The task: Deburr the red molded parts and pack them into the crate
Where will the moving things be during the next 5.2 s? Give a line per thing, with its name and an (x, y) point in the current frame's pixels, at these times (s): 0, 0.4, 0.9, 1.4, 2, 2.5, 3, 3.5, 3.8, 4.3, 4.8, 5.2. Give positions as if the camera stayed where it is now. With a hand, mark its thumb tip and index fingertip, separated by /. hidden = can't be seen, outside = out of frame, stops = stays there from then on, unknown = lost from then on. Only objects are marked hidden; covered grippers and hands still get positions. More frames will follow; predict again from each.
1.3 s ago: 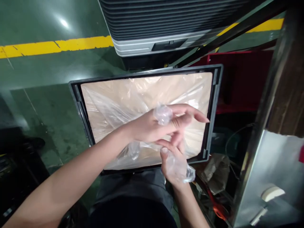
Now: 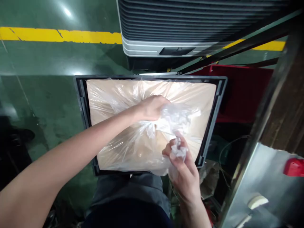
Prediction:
right hand: (171, 151)/(173, 137) (164, 139)/(159, 136) (156, 128)/(152, 133) unknown

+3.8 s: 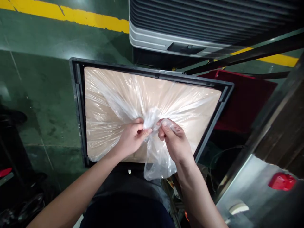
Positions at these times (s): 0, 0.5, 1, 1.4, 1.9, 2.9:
left hand: (152, 128)/(152, 135) (148, 134)/(149, 136) (146, 130)/(149, 131) (148, 132)/(147, 129) (148, 136)/(145, 139) (153, 138)/(163, 128)
right hand: (162, 122)/(158, 127) (153, 120)/(154, 117) (148, 135)/(147, 130) (160, 135)/(160, 145) (154, 135)/(154, 141) (143, 160)/(145, 162)

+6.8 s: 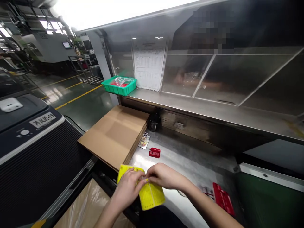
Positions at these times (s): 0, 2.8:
strip of yellow labels: (140, 186) (129, 188)
left hand: (145, 180)/(146, 179) (128, 167)/(128, 173)
right hand: (150, 182)/(148, 184) (147, 158)/(143, 164)

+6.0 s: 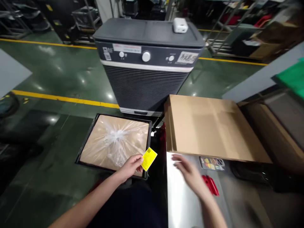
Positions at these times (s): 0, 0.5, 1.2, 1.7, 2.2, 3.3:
single yellow label with white back: (149, 158) (116, 146) (83, 131) (110, 132) (155, 162) (149, 157)
left hand: (146, 158)/(146, 165) (98, 151)/(100, 156) (89, 152)/(91, 152) (88, 147)/(91, 148) unknown

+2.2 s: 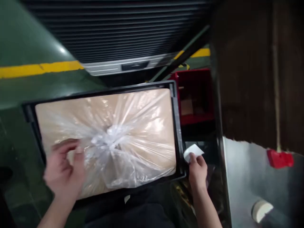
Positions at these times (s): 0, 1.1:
single yellow label with white back: (193, 152) (194, 159)
right hand: (192, 153)/(190, 157) (204, 162)/(195, 159)

